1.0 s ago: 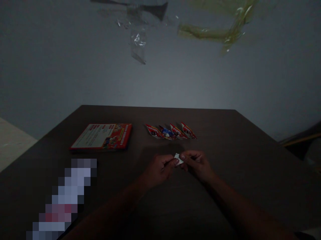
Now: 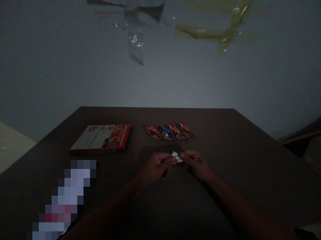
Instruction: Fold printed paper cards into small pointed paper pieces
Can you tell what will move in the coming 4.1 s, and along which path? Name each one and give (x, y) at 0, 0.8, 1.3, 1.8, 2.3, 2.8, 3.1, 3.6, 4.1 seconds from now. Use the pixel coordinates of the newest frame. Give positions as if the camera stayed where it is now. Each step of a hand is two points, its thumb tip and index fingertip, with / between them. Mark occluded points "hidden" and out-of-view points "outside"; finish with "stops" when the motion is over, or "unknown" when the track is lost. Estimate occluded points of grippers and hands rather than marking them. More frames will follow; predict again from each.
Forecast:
left hand: (176, 158)/(174, 167) (175, 159)/(176, 167) (174, 153)/(173, 166) (174, 153)/(171, 166) (169, 149)/(168, 164) (172, 155)/(171, 160) (173, 156)/(174, 158) (171, 157)/(174, 155) (173, 155)/(174, 155)
right hand: (181, 154)/(185, 166) (180, 157)/(183, 169) (178, 159)/(180, 171) (178, 161)/(181, 172) (176, 159)/(177, 164) (179, 155)/(175, 158) (181, 150)/(178, 159) (183, 150)/(179, 153) (178, 157)/(177, 151)

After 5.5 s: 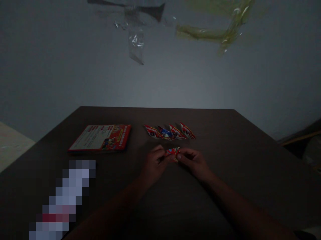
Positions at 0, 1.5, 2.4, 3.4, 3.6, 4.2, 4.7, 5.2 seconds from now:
folded red printed paper piece: (173, 154) (173, 160) (174, 160) (174, 161) (175, 161) (172, 146) (172, 151) (171, 153)
left hand: (174, 155)/(169, 162) (171, 154)/(172, 156) (170, 153)/(171, 157) (173, 155)/(173, 158) (169, 152)/(170, 155) (158, 143)/(158, 145) (158, 148)/(157, 151) (157, 151)/(158, 151)
right hand: (177, 156)/(176, 155) (175, 157)/(173, 158) (178, 154)/(174, 158) (176, 158)/(173, 159) (179, 154)/(177, 155) (187, 145)/(187, 145) (184, 147)/(185, 149) (182, 151)/(182, 149)

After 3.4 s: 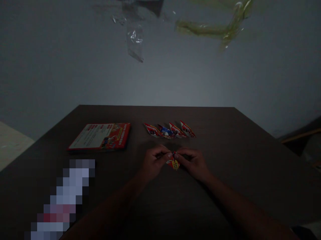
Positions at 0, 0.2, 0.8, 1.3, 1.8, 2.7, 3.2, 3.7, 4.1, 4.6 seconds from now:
folded red printed paper piece: (174, 161) (175, 160) (171, 145) (172, 150) (170, 153) (171, 153) (173, 160) (176, 162) (175, 161) (176, 159)
left hand: (172, 155)/(173, 157) (169, 152)/(170, 154) (157, 143)/(158, 144) (158, 147)/(156, 150) (157, 151)/(158, 150) (170, 156)/(170, 154) (173, 161)/(175, 160) (174, 161)/(174, 164) (173, 160)/(174, 161) (173, 160)/(176, 159)
right hand: (175, 157)/(173, 158) (178, 153)/(176, 154) (187, 144)/(186, 145) (183, 147)/(185, 149) (181, 150)/(181, 148) (179, 153)/(176, 153) (179, 161)/(174, 161) (180, 161)/(176, 161) (180, 160)/(177, 161) (179, 158)/(177, 161)

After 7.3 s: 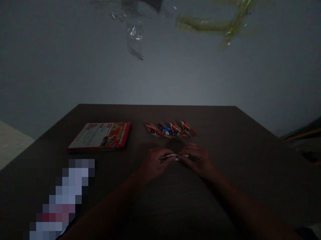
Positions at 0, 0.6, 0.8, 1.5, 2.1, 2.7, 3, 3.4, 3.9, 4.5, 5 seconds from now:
folded red printed paper piece: (176, 157) (177, 158) (178, 158) (176, 158) (174, 155) (171, 152) (170, 152) (173, 156) (174, 156) (178, 151) (179, 150)
left hand: (174, 157)/(174, 156) (174, 158)/(176, 158) (175, 159)/(177, 159) (173, 157)/(175, 158) (177, 163)/(175, 155) (173, 156)/(173, 150) (172, 156)/(172, 146) (170, 160)/(174, 145) (172, 156)/(174, 157) (174, 153)/(175, 154) (176, 155)/(177, 157)
right hand: (179, 158)/(177, 157) (180, 158)/(178, 158) (180, 158)/(178, 159) (179, 158)/(177, 159) (179, 153)/(177, 150) (177, 159)/(175, 153) (175, 159)/(173, 153) (176, 157)/(173, 156) (175, 154)/(172, 155) (177, 151)/(176, 152) (176, 152)/(173, 150)

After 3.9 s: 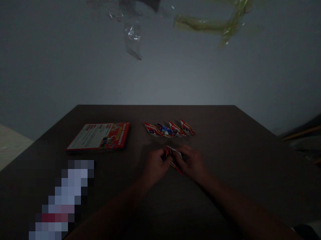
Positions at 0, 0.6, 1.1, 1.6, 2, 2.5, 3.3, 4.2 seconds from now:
folded red printed paper piece: (174, 156) (177, 152) (178, 150) (174, 150) (174, 153) (174, 154) (166, 144) (170, 124)
left hand: (171, 156)/(173, 157) (173, 153)/(175, 154) (175, 155)/(176, 157) (167, 148)/(167, 156) (170, 148)/(172, 157) (174, 151)/(176, 156) (161, 142)/(166, 144) (171, 152)/(167, 160)
right hand: (174, 154)/(172, 155) (176, 151)/(175, 152) (175, 152)/(172, 151) (177, 154)/(175, 146) (176, 158)/(171, 149) (177, 157)/(172, 153) (169, 166)/(170, 158) (175, 136)/(174, 136)

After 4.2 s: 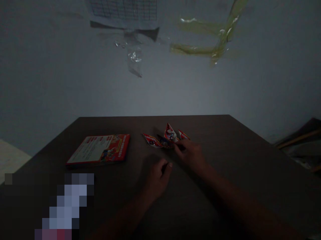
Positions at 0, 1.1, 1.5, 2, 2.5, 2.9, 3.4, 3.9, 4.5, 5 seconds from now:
red, white and blue printed card: (100, 148) (100, 148) (100, 148) (100, 148) (100, 148) (100, 148) (100, 149) (100, 150) (128, 147) (164, 162)
left hand: (172, 163)/(168, 172) (169, 165)/(166, 173) (164, 167)/(164, 166) (164, 171)/(162, 167) (128, 154)/(126, 153) (121, 155)/(118, 156) (121, 154)/(118, 157) (120, 152)/(119, 156) (142, 153)/(140, 159) (179, 181)/(180, 187)
right hand: (175, 147)/(174, 147) (170, 158)/(170, 159) (170, 166)/(170, 165) (170, 169)/(168, 167) (170, 167)/(170, 166) (171, 167)/(170, 166) (171, 167)/(171, 167) (171, 167)/(171, 167) (166, 168)/(165, 167) (186, 152)/(162, 164)

